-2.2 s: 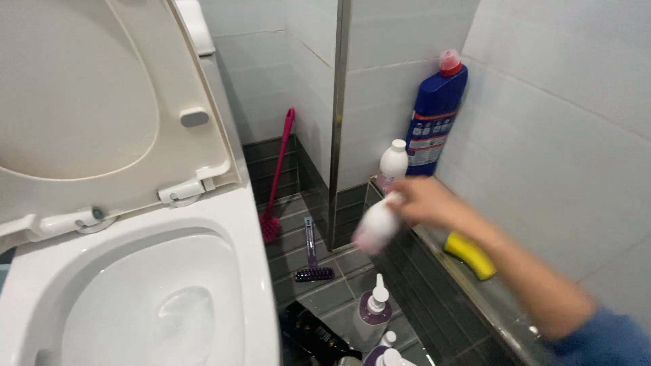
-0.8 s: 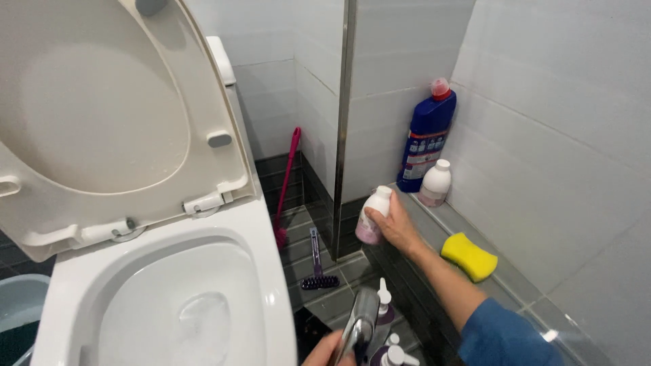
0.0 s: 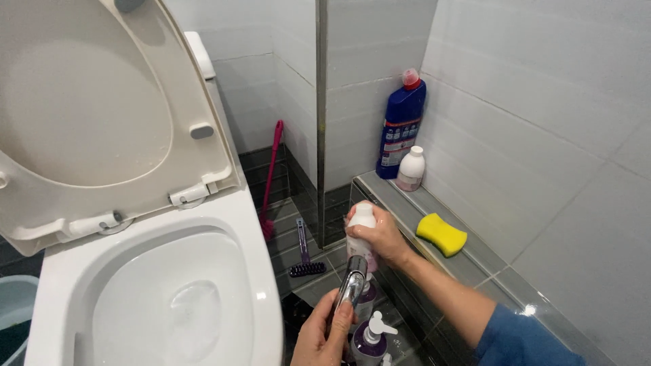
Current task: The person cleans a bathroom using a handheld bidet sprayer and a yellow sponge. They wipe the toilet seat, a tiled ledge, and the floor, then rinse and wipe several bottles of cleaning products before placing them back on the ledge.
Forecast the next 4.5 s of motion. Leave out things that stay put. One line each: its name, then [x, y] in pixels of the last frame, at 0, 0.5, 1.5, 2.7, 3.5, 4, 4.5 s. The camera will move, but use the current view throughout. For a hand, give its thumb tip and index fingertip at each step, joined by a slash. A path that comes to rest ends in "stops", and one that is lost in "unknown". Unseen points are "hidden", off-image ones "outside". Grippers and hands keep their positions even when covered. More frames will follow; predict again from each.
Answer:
small white bottle: [360, 233] [346, 239] [328, 249] [328, 257] [336, 281] [372, 167] [379, 174]
chrome bidet sprayer: [351, 285] [344, 278] [332, 278] [331, 283] [338, 282] [344, 292] [351, 303]
left hand: [348, 301]/[358, 302] [341, 298]/[352, 293] [331, 292]/[340, 281] [330, 295]/[342, 298] [334, 293]/[347, 293] unknown
right hand: [349, 232]/[350, 219] [335, 244]/[336, 232] [330, 230]/[310, 230] [332, 223]/[316, 250] [316, 245]/[324, 273] [378, 134]/[377, 149] [392, 172]/[413, 155]

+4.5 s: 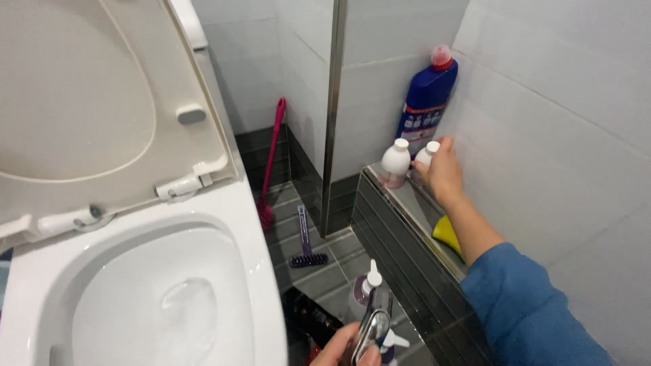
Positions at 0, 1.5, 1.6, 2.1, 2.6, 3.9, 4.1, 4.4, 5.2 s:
small white bottle: [425, 161] [542, 309] [542, 309] [542, 309] [542, 309] [542, 309] [542, 309] [509, 309] [514, 302]
yellow and green sponge: [446, 234] [598, 242] [607, 264] [565, 270] [556, 264] [559, 272] [630, 267] [526, 287] [546, 282]
chrome bidet sprayer: [373, 325] outside outside outside outside outside outside outside outside
left hand: [381, 345]/[383, 332] outside outside outside outside outside outside outside outside
right hand: [414, 163]/[440, 145] [575, 247]/[582, 240] [578, 265]/[560, 259] [549, 264]/[547, 273] [543, 264]/[553, 252] [558, 249]/[533, 257] [616, 261]/[618, 239] [504, 305]/[513, 263] [523, 293]/[536, 271]

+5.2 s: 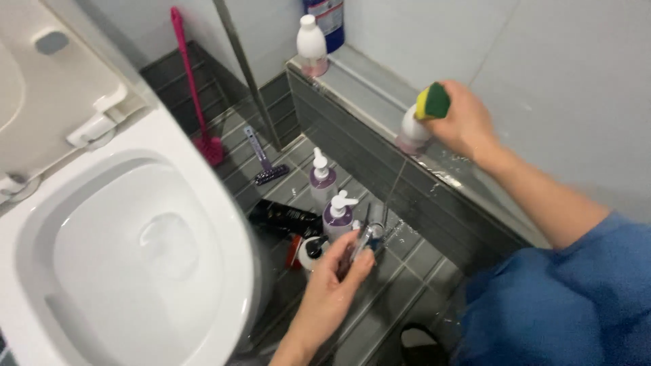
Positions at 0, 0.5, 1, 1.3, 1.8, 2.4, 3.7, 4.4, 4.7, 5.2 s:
small white bottle: [414, 130] [367, 232] [339, 302] [351, 322] [330, 335] [329, 310] [327, 304] [312, 288] [326, 303] [320, 292]
yellow and green sponge: [432, 103] [398, 205] [361, 282] [355, 284] [332, 302] [386, 286] [343, 308] [336, 307] [351, 278] [344, 302]
chrome bidet sprayer: [370, 233] [354, 306] hidden hidden hidden hidden outside stops
left hand: [369, 256]/[369, 237] [360, 318]/[352, 310] [344, 268]/[358, 274] [346, 281]/[362, 284] [333, 281]/[360, 290] [318, 280]/[345, 287] [315, 273]/[338, 279] [300, 272]/[295, 271] [310, 272]/[320, 272] [301, 266]/[332, 274]
right hand: [421, 121]/[430, 99] [382, 223]/[381, 195] [335, 312]/[356, 276] [333, 297]/[339, 276] [312, 314]/[320, 288] [358, 278]/[378, 266] [325, 347]/[348, 289] [323, 325]/[334, 290] [345, 285]/[358, 268] [323, 331]/[344, 289]

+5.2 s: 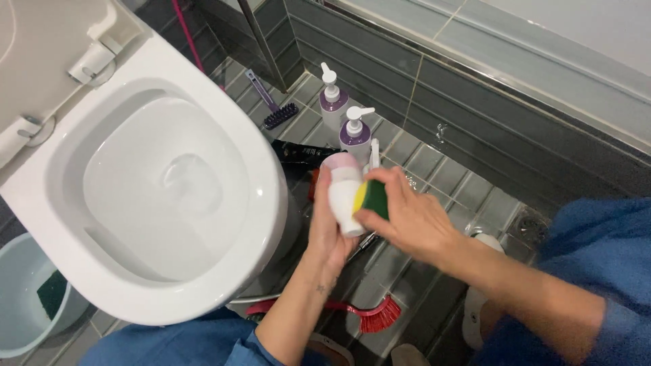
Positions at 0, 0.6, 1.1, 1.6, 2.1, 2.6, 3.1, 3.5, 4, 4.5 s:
small white bottle: [345, 194] [338, 209] [345, 223] [355, 221] [366, 218] [370, 213] [375, 196] [355, 195] [348, 152] [349, 146]
yellow and green sponge: [370, 201] [405, 244] [423, 271] stops
chrome bidet sprayer: [365, 242] [365, 242] [375, 225] [365, 255] [356, 258] [369, 256] [360, 235] stops
left hand: [322, 172]/[354, 180] [322, 186]/[341, 196] [354, 222]/[329, 220] [362, 227]/[357, 211] [374, 221]/[359, 213] [371, 215]/[363, 210] [366, 186]/[360, 170] [325, 174]/[343, 156] [350, 151]/[332, 145] [350, 150]/[348, 138]
right hand: [353, 214]/[369, 180] [378, 224]/[399, 221] [371, 226]/[381, 231] [361, 254]/[348, 270] [351, 256]/[343, 271] [364, 245]/[357, 257] [359, 221]/[378, 183] [365, 222]/[354, 174] [344, 197]/[367, 134] [369, 141]/[367, 138]

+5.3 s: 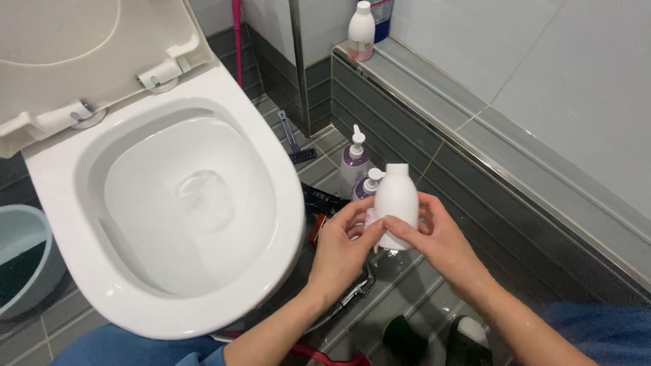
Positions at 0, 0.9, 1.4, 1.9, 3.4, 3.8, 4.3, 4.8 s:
small white bottle: [396, 207] [422, 210] [420, 218] [415, 218] [408, 226] [389, 263] [387, 244] [362, 244]
yellow and green sponge: [405, 341] [405, 341] [405, 341] [405, 341] [405, 341] [405, 341] [393, 337] [428, 253]
pink bottle label: [372, 224] [381, 241] [380, 246] [382, 239] [374, 268] [351, 297] stops
left hand: [386, 223]/[375, 198] [405, 224]/[395, 212] [400, 220]/[398, 229] [410, 228]/[393, 229] [358, 234]/[364, 241] [374, 220]/[388, 242] [374, 231]/[393, 233] [360, 214]/[374, 231]
right hand: [381, 220]/[406, 197] [434, 192]/[400, 205] [435, 194]/[392, 210] [429, 202]/[397, 202] [425, 206]/[393, 220] [410, 220]/[384, 248] [400, 352]/[404, 322] [424, 241]/[431, 232]

